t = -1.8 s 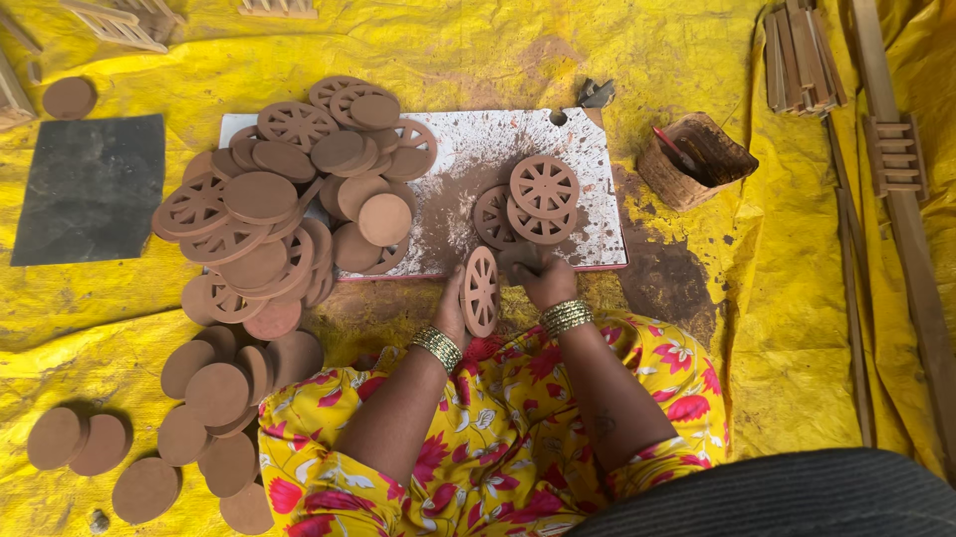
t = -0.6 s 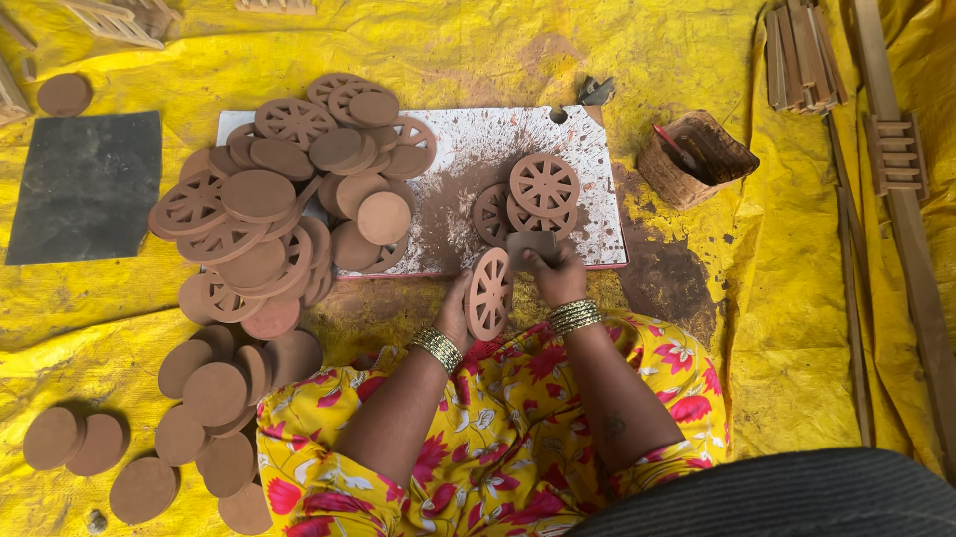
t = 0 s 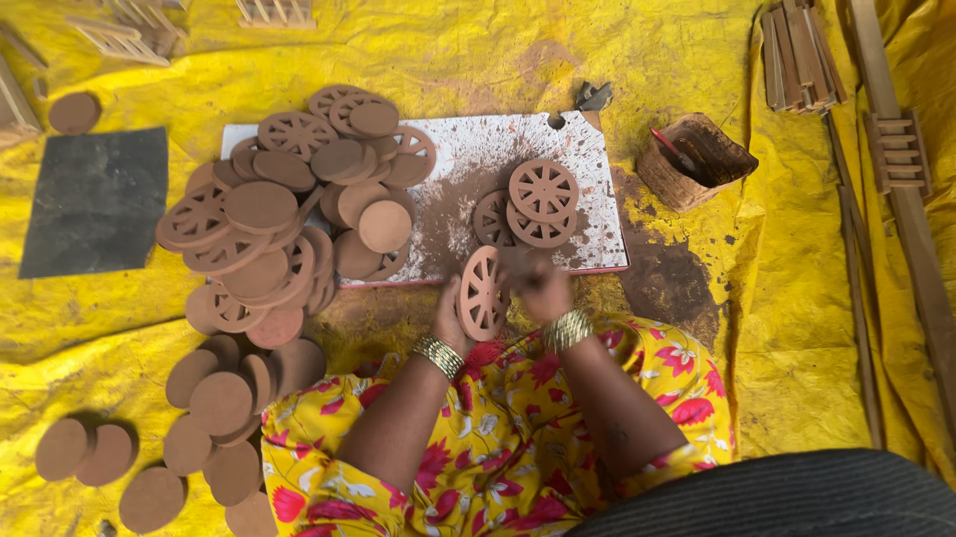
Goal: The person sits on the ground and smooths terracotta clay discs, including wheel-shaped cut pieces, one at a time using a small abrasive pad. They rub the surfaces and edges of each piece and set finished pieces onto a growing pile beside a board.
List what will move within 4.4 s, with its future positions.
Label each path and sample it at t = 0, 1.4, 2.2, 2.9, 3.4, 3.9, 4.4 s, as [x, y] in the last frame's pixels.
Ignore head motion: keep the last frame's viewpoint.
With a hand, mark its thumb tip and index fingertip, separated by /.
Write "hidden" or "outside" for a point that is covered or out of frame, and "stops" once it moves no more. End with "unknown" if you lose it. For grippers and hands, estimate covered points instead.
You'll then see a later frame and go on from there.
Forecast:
terracotta spoked wheel: [482, 292] [479, 294] [475, 284] [467, 297] [477, 271] [491, 300] [482, 298]
small grey abrasive pad: [517, 265] [516, 261] [472, 309] [496, 293] [545, 247] [532, 250] [469, 290]
left hand: [451, 274]/[484, 264] [447, 276]/[477, 271] [451, 273]/[479, 279] [449, 269]/[446, 259] [440, 265]/[445, 258] [436, 272]/[503, 279] [437, 269]/[499, 274]
right hand: [506, 278]/[505, 268] [511, 278]/[522, 277] [490, 312]/[481, 308] [484, 312]/[478, 302] [533, 251]/[528, 243] [518, 256]/[518, 248] [483, 307]/[463, 280]

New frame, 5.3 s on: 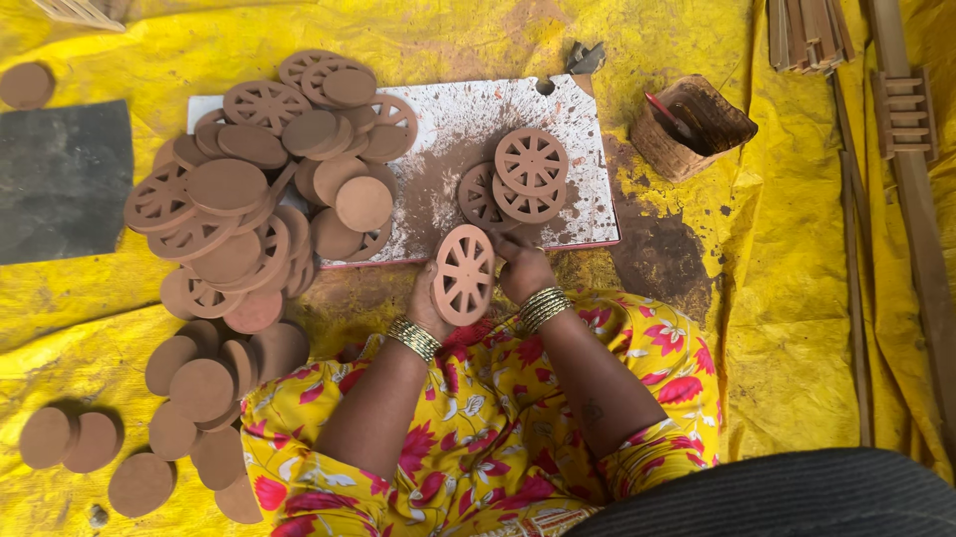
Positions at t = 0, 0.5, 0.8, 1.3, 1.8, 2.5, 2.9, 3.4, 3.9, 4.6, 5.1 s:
terracotta spoked wheel: [463, 274] [457, 268] [434, 257] [422, 256] [448, 261] [459, 262] [459, 266] [457, 267] [455, 265] [459, 265] [466, 259]
small grey abrasive pad: [499, 243] [435, 283] [425, 298] [487, 249] [479, 265] [501, 245] [478, 259] [490, 249] [495, 252] [463, 326] [467, 280]
left hand: [430, 259]/[464, 245] [414, 249]/[459, 242] [386, 247]/[422, 233] [378, 251]/[410, 230] [406, 252]/[434, 234] [423, 254]/[453, 238] [423, 255]/[453, 252] [422, 257]/[452, 244] [419, 254]/[449, 242] [425, 254]/[460, 247] [439, 247]/[475, 253]
right hand: [509, 261]/[487, 223] [463, 321]/[438, 281] [457, 340]/[429, 302] [494, 275]/[483, 241] [486, 283]/[486, 274] [507, 256]/[514, 253] [484, 277]/[482, 275] [490, 273]/[490, 271] [493, 271]/[496, 267] [476, 315]/[476, 311] [488, 292]/[493, 288]

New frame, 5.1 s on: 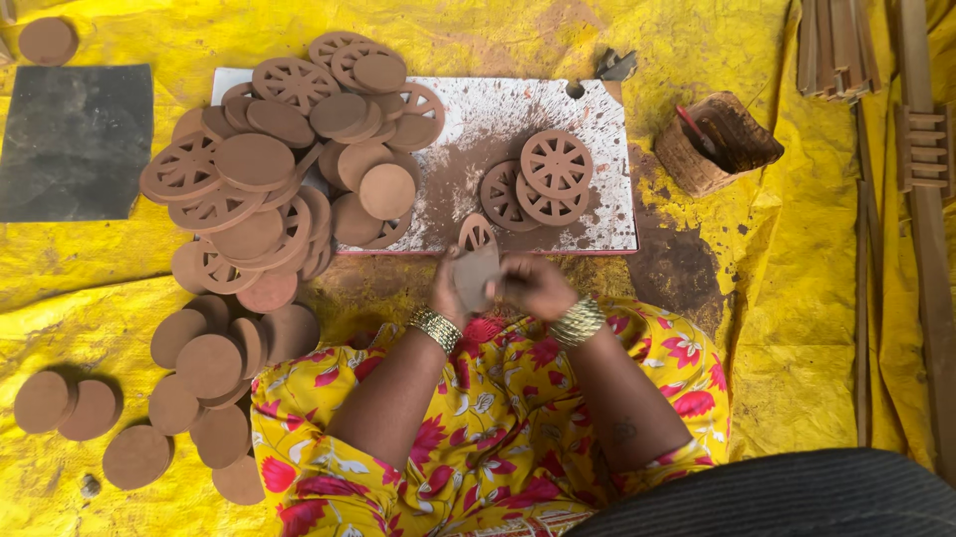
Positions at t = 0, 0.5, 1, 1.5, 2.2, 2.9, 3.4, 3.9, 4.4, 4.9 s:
terracotta spoked wheel: [476, 257] [475, 265] [471, 264] [462, 260] [472, 258] [463, 261] [461, 261] [464, 259] [466, 257] [456, 255]
small grey abrasive pad: [476, 277] [508, 253] [511, 247] [497, 250] [472, 276] [480, 260] [471, 263] [469, 277] [473, 286] [472, 290]
left hand: [450, 242]/[486, 252] [451, 248]/[476, 242] [444, 248]/[470, 243] [438, 243]/[466, 235] [444, 239]/[474, 244] [442, 243]/[466, 246] [438, 240]/[468, 235] [441, 242]/[470, 244] [442, 241]/[469, 236] [433, 241]/[463, 240]
right hand: [497, 291]/[502, 288] [503, 278]/[506, 270] [504, 270]/[508, 268] [495, 277]/[501, 268] [490, 285]/[488, 272] [488, 278]/[488, 275] [477, 270]/[478, 267] [477, 286]/[481, 282] [478, 300]/[473, 290] [489, 289]/[489, 283]

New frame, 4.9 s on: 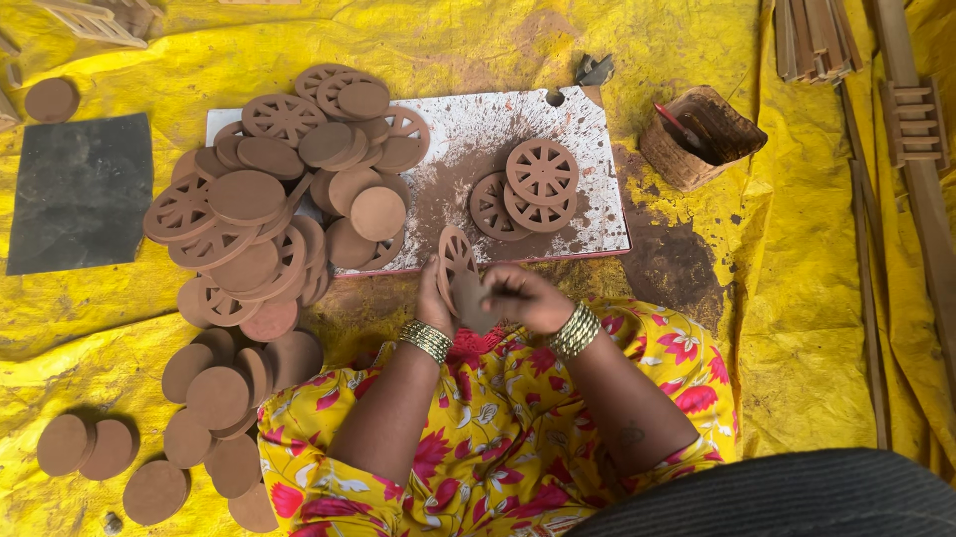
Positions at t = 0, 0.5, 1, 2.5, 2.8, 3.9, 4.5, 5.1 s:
terracotta spoked wheel: [456, 268] [450, 268] [466, 285] [449, 278] [438, 273] [444, 274] [474, 298] [471, 282]
small grey abrasive pad: [474, 301] [449, 288] [478, 276] [468, 293] [459, 319] [466, 308] [486, 265] [455, 286]
left hand: [432, 256]/[462, 252] [422, 254]/[449, 244] [452, 265]/[466, 254] [417, 260]/[443, 247] [407, 260]/[431, 245] [417, 261]/[444, 251] [459, 261]/[491, 270] [440, 256]/[479, 263]
right hand: [490, 299]/[489, 293] [469, 313]/[450, 285] [484, 295]/[477, 258] [480, 323]/[466, 282] [475, 356]/[457, 308] [481, 340]/[470, 292] [490, 301]/[480, 261] [477, 322]/[458, 286]

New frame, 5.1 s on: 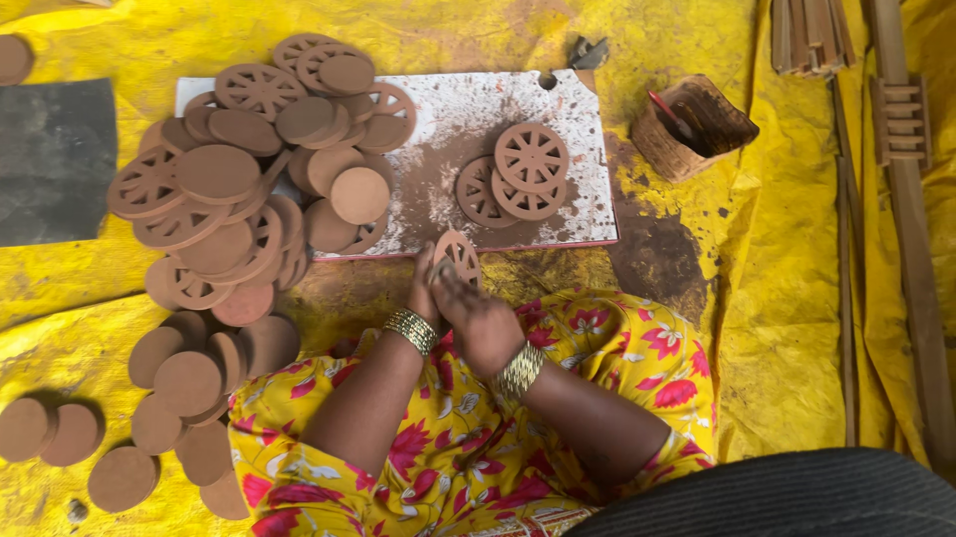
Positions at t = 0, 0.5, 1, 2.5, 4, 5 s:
terracotta spoked wheel: [456, 268] [437, 266] [446, 267] [450, 261] [451, 259] [429, 246]
small grey abrasive pad: [439, 273] [426, 281] [467, 267] [461, 283] [465, 285] [435, 286]
left hand: [425, 241]/[464, 249] [403, 237]/[446, 239] [418, 240]/[453, 238] [436, 241]/[443, 222] [437, 242]/[444, 221] [405, 236]/[430, 224]
right hand: [461, 310]/[442, 272] [452, 326]/[430, 283] [467, 287]/[465, 248] [471, 294]/[458, 254] [467, 287]/[455, 250] [458, 315]/[440, 286]

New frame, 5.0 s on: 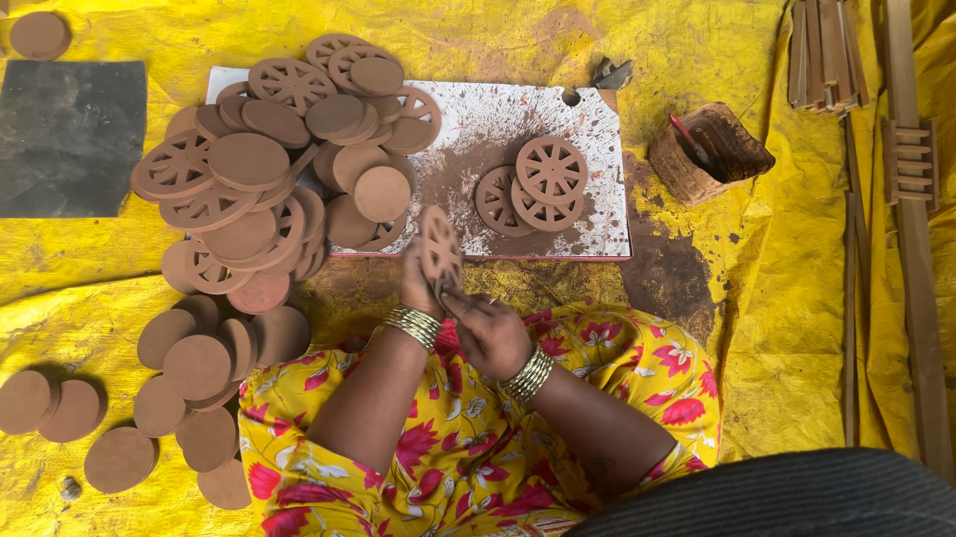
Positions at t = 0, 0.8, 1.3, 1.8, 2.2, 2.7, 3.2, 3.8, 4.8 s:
terracotta spoked wheel: [439, 251] [461, 259] [448, 258] [467, 273] [453, 257] [459, 269] [475, 279] [467, 268] [460, 279]
small grey abrasive pad: [445, 289] [455, 285] [458, 301] [479, 281] [459, 310] [469, 294] [485, 279] [480, 284] [464, 314]
left hand: [416, 238]/[441, 229] [435, 243]/[463, 238] [435, 243]/[443, 226] [454, 250]/[464, 241] [439, 239]/[455, 230] [451, 243]/[458, 231] [470, 251]/[475, 238] [460, 235]/[477, 235] [458, 235]/[465, 226]
right hand: [466, 320]/[450, 290] [475, 311]/[458, 281] [467, 308]/[455, 280] [479, 285]/[472, 257] [469, 325]/[456, 295] [467, 302]/[461, 282] [483, 287]/[475, 260] [482, 292]/[477, 269] [466, 328]/[467, 322]

